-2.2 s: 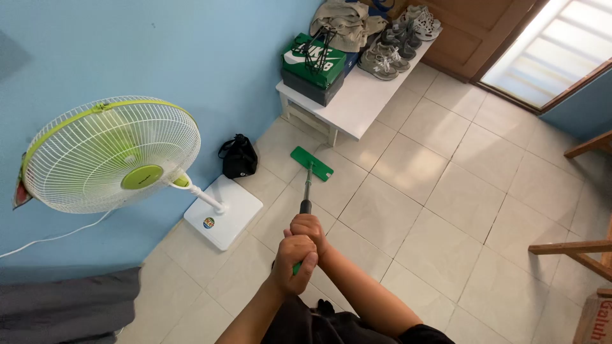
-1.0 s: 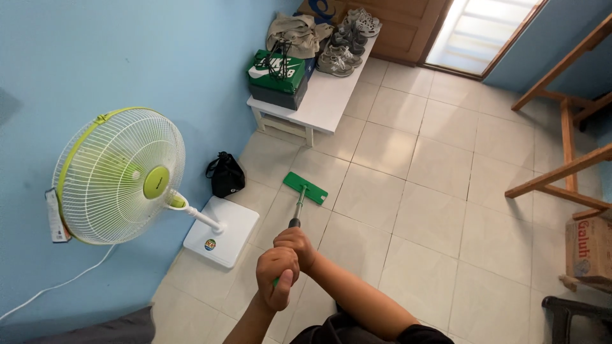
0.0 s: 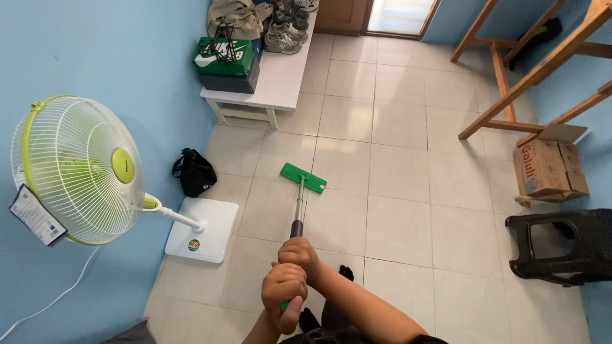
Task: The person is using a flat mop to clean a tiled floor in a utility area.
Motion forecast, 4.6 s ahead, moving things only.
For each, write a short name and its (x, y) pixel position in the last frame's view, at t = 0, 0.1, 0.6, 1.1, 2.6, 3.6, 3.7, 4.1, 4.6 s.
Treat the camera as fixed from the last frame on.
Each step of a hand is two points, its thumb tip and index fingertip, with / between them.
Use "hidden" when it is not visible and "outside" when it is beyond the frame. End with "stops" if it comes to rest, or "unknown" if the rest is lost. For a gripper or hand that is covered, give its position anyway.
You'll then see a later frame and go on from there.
green flat mop: (297, 222) (299, 217) (326, 218) (408, 310) (441, 264) (452, 193) (447, 188) (433, 185) (514, 237)
left hand: (301, 301)/(295, 302) (305, 297)/(298, 295) (346, 286)/(341, 291) outside outside (480, 269)/(470, 265) (469, 263)/(457, 259) (453, 246)/(443, 249) (555, 313)/(538, 317)
right hand: (271, 262)/(294, 265) (277, 257)/(297, 260) (316, 266)/(326, 270) outside (415, 298)/(428, 307) (422, 227)/(438, 236) (416, 224)/(434, 232) (410, 221)/(422, 226) (476, 267)/(501, 282)

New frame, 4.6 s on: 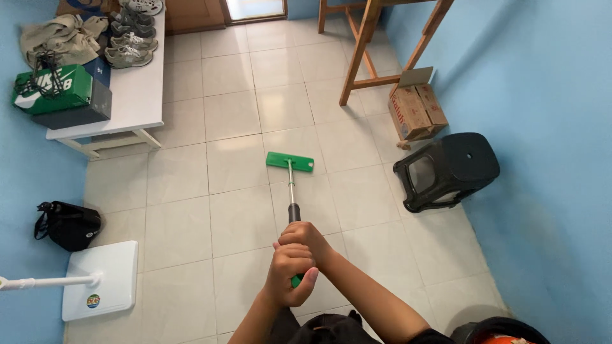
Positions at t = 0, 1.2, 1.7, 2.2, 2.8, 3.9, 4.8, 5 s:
green flat mop: (294, 204) (390, 248) (383, 199) (380, 155) (400, 128) (483, 183) (500, 184) (487, 166)
left hand: (314, 272)/(303, 280) (430, 329)/(415, 329) (414, 269)/(407, 269) (411, 209)/(406, 213) (424, 183)/(411, 185) (547, 264)/(532, 263) (539, 246)/(527, 246) (520, 223)/(508, 224)
right hand: (276, 243)/(299, 249) (363, 281)/(385, 285) (365, 232)/(382, 238) (364, 193)/(379, 198) (366, 169)/(387, 175) (457, 218)/(471, 218) (467, 218)/(486, 224) (457, 199)/(477, 205)

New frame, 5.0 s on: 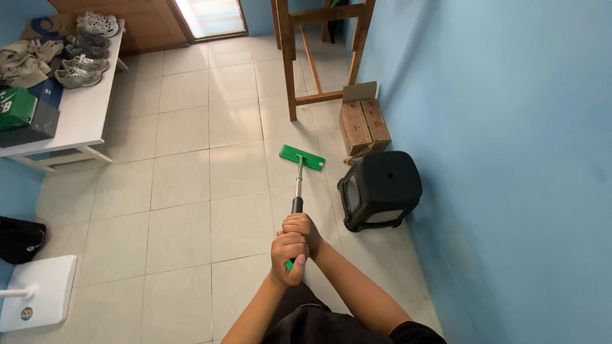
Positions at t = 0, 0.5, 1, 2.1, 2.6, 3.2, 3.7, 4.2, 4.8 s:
green flat mop: (297, 199) (298, 168) (309, 182) (325, 223) (318, 232) (303, 177) (298, 169) (307, 186) (306, 203)
left hand: (304, 259)/(299, 259) (304, 223)/(303, 225) (322, 251)/(317, 250) (349, 283)/(331, 265) (346, 299)/(325, 309) (320, 239)/(306, 245) (312, 224)/(297, 226) (321, 247)/(310, 249) (319, 269)/(305, 272)
right hand: (277, 230)/(295, 236) (284, 206)/(297, 210) (294, 222)/(312, 227) (298, 223)/(296, 222) (296, 251)/(316, 255) (292, 211)/(302, 214) (279, 186)/(294, 199) (295, 203)/(303, 212) (285, 229)/(302, 236)

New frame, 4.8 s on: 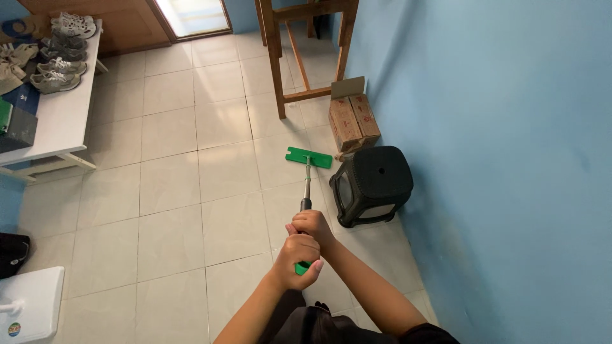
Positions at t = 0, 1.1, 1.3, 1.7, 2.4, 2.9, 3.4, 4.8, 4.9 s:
green flat mop: (306, 200) (303, 210) (300, 221) (271, 259) (236, 300) outside outside outside outside
left hand: (321, 264)/(307, 268) (310, 271)/(304, 272) (305, 283)/(302, 283) (272, 329)/(266, 337) outside outside outside outside outside
right hand: (285, 226)/(302, 232) (284, 226)/(296, 238) (282, 240)/(295, 250) (252, 283)/(268, 290) (215, 333)/(227, 341) outside outside outside outside

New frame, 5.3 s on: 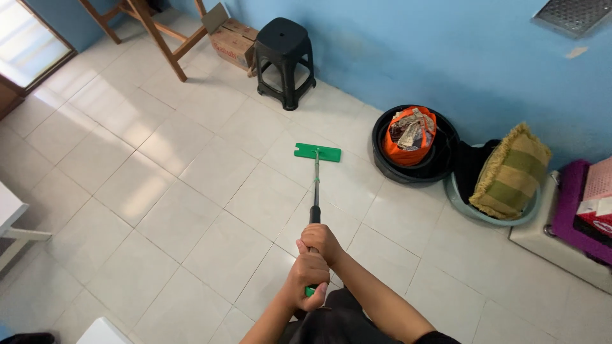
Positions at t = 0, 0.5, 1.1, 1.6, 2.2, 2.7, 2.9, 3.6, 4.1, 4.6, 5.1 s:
green flat mop: (316, 207) (311, 177) (317, 95) (316, 60) (285, 17) (261, 18) (251, 39) (230, 153) (264, 131) (302, 59) (317, 33)
left hand: (321, 291)/(317, 287) (312, 249)/(310, 246) (318, 146)/(315, 144) (312, 101)/(309, 101) (263, 40)/(259, 45) (228, 24)/(226, 37) (218, 52)/(215, 63) (184, 209)/(183, 210) (228, 186)/(227, 185) (276, 93)/(274, 95) (293, 59)/(289, 63)
right hand: (299, 241)/(315, 247) (295, 210)/(309, 216) (302, 125)/(313, 132) (298, 87)/(309, 96) (264, 43)/(272, 50) (237, 42)/(247, 53) (227, 60)/(236, 73) (209, 175)/(222, 188) (243, 156)/(254, 167) (280, 85)/(289, 92) (294, 57)/(302, 66)

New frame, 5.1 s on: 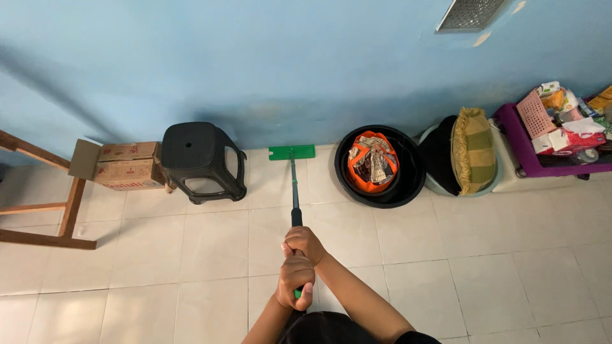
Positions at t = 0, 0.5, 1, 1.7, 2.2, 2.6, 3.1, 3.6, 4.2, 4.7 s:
green flat mop: (296, 209) (338, 299) outside (391, 342) (358, 245) (353, 236) outside outside outside (378, 274)
left hand: (313, 286)/(305, 286) outside outside outside (386, 343)/(376, 339) (375, 326)/(364, 325) outside outside outside outside
right hand: (283, 243)/(298, 248) (313, 326)/(333, 330) outside outside (343, 286)/(360, 289) (337, 276)/(351, 281) outside outside outside (362, 317)/(379, 321)

